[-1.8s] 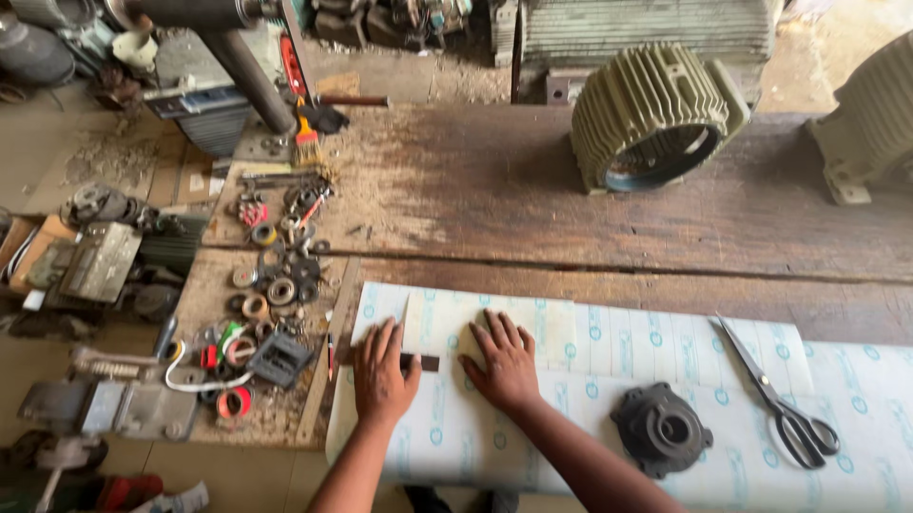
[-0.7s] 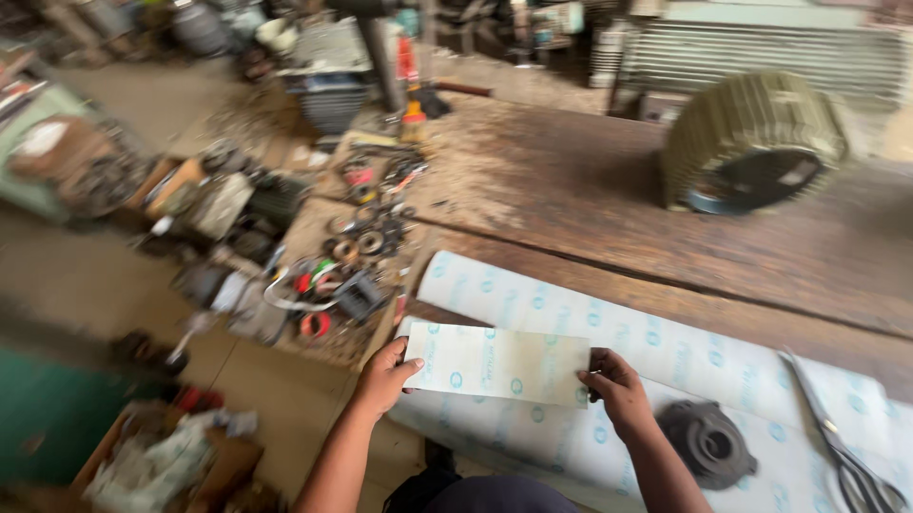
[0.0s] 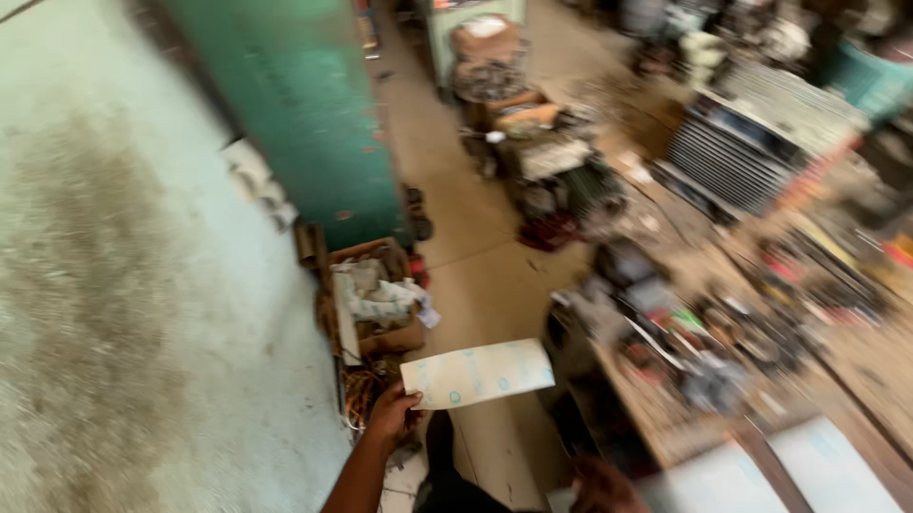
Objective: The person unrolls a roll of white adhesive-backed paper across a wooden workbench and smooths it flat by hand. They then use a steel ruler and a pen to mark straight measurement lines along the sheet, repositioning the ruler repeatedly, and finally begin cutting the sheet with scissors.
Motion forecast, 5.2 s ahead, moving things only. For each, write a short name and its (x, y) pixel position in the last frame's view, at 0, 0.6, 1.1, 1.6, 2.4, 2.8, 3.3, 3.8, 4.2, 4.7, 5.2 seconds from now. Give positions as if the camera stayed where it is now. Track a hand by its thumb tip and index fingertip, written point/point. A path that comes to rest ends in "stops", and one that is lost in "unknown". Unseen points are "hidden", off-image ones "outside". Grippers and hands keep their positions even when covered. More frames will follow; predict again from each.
short rectangular paper offcut: (478, 373) (311, 264) (319, 294) hidden hidden hidden hidden hidden hidden hidden hidden
long white printed paper strip: (835, 470) (835, 470) (835, 470) (835, 470) outside outside outside (886, 493) (867, 508) (803, 469) (844, 458)
left hand: (425, 388)/(428, 376) (350, 290)/(353, 301) (424, 339)/(420, 343) (568, 463)/(552, 468) (837, 511)/(822, 437) (853, 463)/(827, 420) (864, 453)/(881, 426) (660, 386)/(654, 362) (621, 389)/(618, 368) (556, 401)/(553, 386) (569, 454)/(567, 443)
right hand: (569, 457)/(565, 441) (488, 416)/(497, 417) (497, 431)/(507, 433) outside outside outside outside outside outside outside outside

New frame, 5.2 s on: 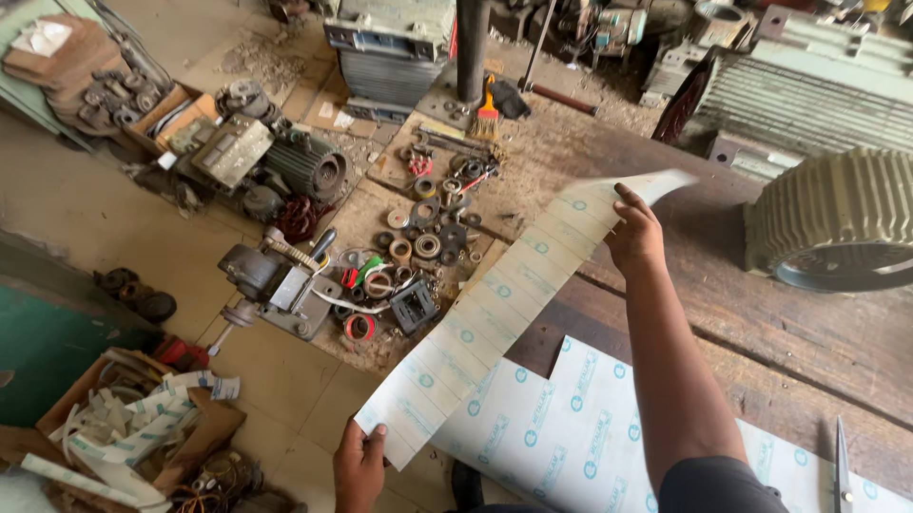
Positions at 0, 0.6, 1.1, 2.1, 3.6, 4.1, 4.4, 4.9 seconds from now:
long white printed paper strip: (528, 274) (539, 303) (518, 274) (518, 259) (518, 261) (516, 257) (512, 265) (512, 265)
steel ruler: (482, 266) (482, 266) (482, 266) hidden (442, 307) stops
left hand: (381, 422)/(378, 413) (413, 443)/(411, 429) (397, 420)/(393, 410) (395, 396)/(386, 384) (396, 377)/(390, 380) (395, 392)/(378, 386) (478, 435)/(469, 417) (566, 468)/(571, 410)
right hand: (617, 199)/(614, 174) (592, 239)/(616, 200) (556, 222)/(589, 189) (472, 357)/(480, 299) (447, 386)/(449, 339) (444, 370)/(459, 316) (581, 391)/(592, 370) outside

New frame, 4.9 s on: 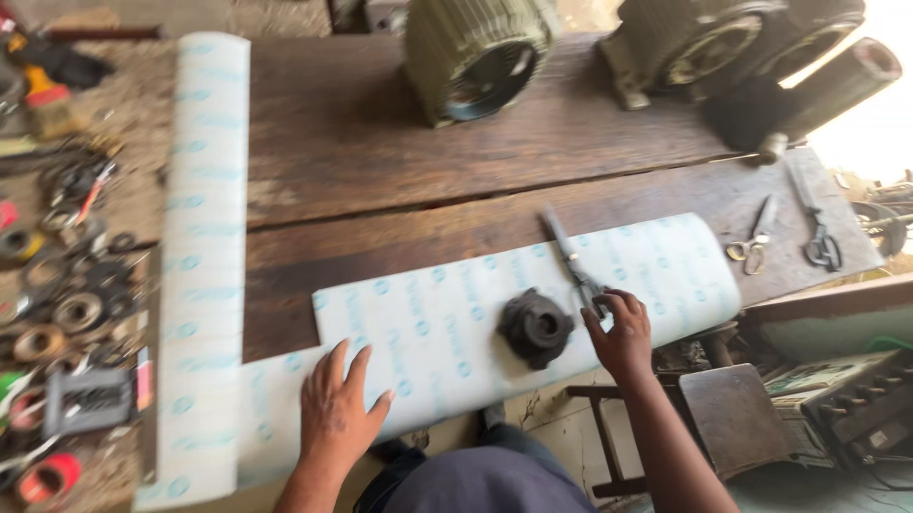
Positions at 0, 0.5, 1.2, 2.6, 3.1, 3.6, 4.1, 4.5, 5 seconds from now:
large white printed paper sheet: (478, 335) (483, 323) (513, 321) (510, 281) stops
round black metal flange: (536, 328) (536, 328) (536, 328) (666, 292) (693, 300) (692, 305) (704, 296) (722, 288) (749, 286)
gold-handled scissors: (753, 239) (753, 239) (753, 239) (753, 239) (753, 239) (756, 232) (786, 228) stops
left hand: (388, 398)/(364, 348) (362, 371)/(287, 356) (417, 337)/(345, 323) (510, 325)/(474, 282) (503, 323)/(466, 280) (502, 323)/(464, 281) (501, 324)/(465, 281) (515, 321)/(478, 276) (528, 319)/(491, 272)
right hand: (584, 313)/(596, 302) (613, 282)/(637, 248) (629, 257)/(654, 220) (671, 305)/(689, 264) (703, 289)/(733, 275) (738, 237)/(763, 234) (708, 311)/(739, 268) (716, 301)/(747, 264) (582, 322)/(581, 284)

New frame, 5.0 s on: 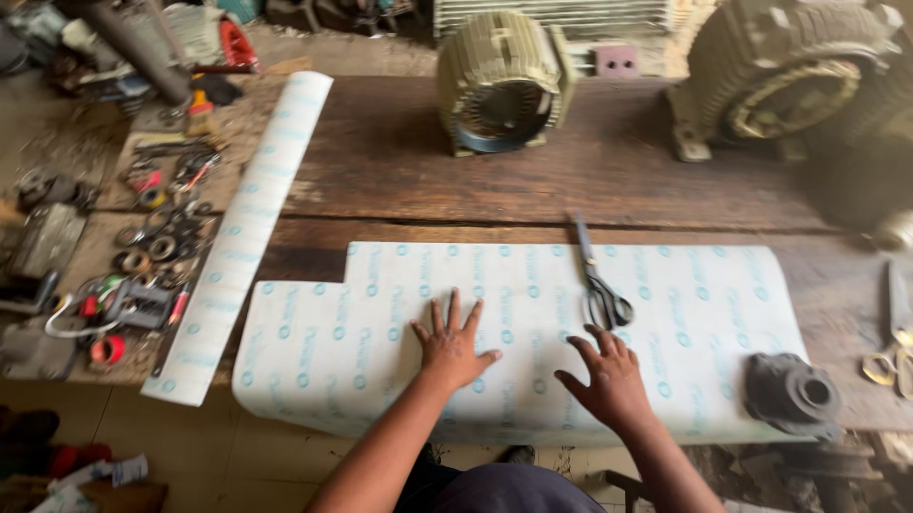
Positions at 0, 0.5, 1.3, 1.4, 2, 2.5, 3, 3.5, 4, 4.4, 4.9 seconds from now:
steel ruler: (185, 296) (185, 296) (185, 289) (192, 288) (187, 281) (187, 278) (193, 286) (195, 292) (185, 288) (176, 282) (330, 296)
short red and black pencil: (178, 306) (178, 306) (178, 306) (178, 306) (178, 305) (173, 304) (328, 335) (479, 378) (413, 356) (372, 354) (414, 353)
left hand: (501, 354)/(479, 299) (356, 366)/(348, 362) (196, 356)/(171, 355) (201, 357)/(180, 357) (195, 352)/(175, 350) (188, 350)/(179, 344) (191, 354)/(174, 349) (195, 354)/(151, 349) (190, 357)/(172, 361) (174, 348)/(163, 347) (300, 382)/(312, 372)
right hand: (560, 376)/(571, 335) (507, 347)/(519, 321) (484, 344)/(502, 319) (482, 340)/(499, 316) (183, 313)/(161, 308) (164, 312)/(157, 308) (326, 341)/(326, 332) (487, 394)/(475, 386) (420, 369)/(409, 364) (367, 360)/(360, 358) (418, 347)/(405, 335)

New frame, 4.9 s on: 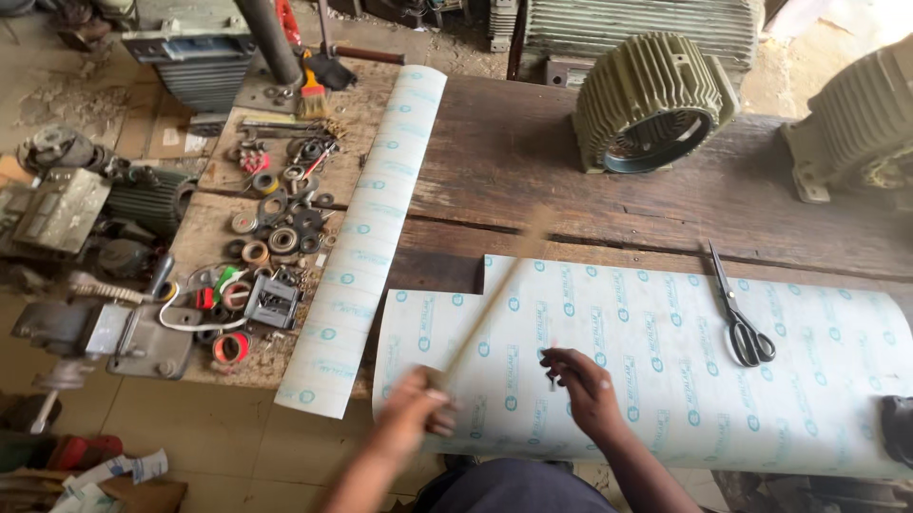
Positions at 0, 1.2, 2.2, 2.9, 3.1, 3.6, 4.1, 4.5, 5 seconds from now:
steel ruler: (488, 311) (496, 352) (490, 355) stops
short red and black pencil: (551, 373) (499, 340) (523, 338) (521, 332) (521, 333) (523, 335) (520, 364) (512, 359) (510, 359)
left hand: (438, 395)/(444, 385) (496, 328)/(497, 291) (488, 356)/(490, 292) stops
right hand: (561, 368)/(545, 354) (492, 371)/(493, 337) (519, 327)/(517, 318) (514, 316)/(514, 310) (514, 316)/(514, 312) (516, 315)/(517, 312) (512, 352)/(516, 350) (507, 346)/(512, 345) (503, 346)/(509, 345)

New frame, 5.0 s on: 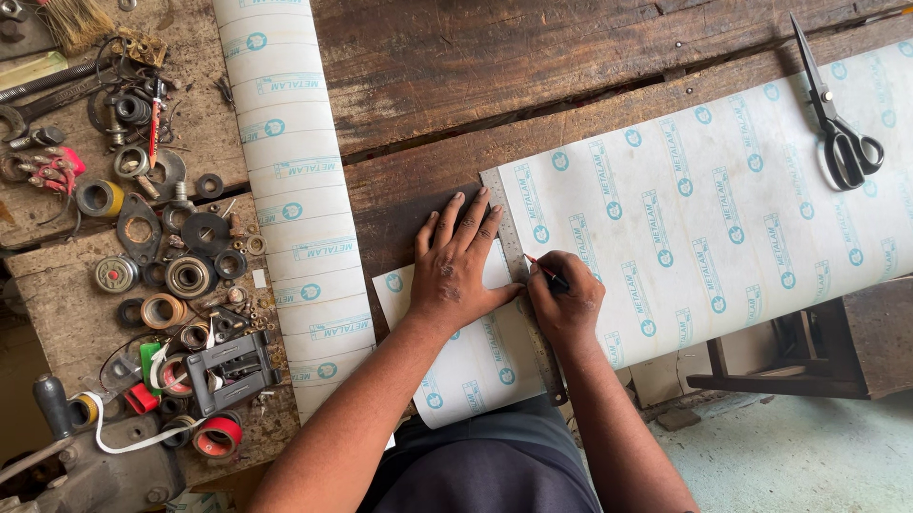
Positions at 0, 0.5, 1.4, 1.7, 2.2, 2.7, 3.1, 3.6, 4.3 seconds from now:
steel ruler: (522, 288) (520, 286) (519, 286) (522, 287) (543, 285) (618, 254) stops
short red and black pencil: (545, 272) (542, 273) (534, 279) (562, 265) (655, 216) (650, 227) (658, 235) (664, 239) (645, 253)
left hand: (521, 290)/(496, 210) (520, 290)/(495, 210) (520, 288)/(494, 210) (520, 291)/(495, 211) (539, 286)/(508, 208) (608, 255)/(592, 175) (605, 261)/(592, 182) (612, 265)/(595, 183) (614, 264)/(593, 183)
right hand: (536, 267)/(543, 264) (532, 268)/(538, 265) (531, 271)/(535, 266) (557, 262)/(563, 259) (660, 218)/(660, 212) (657, 227)/(651, 223) (658, 233)/(653, 229) (663, 240)/(660, 236) (634, 248)/(641, 242)

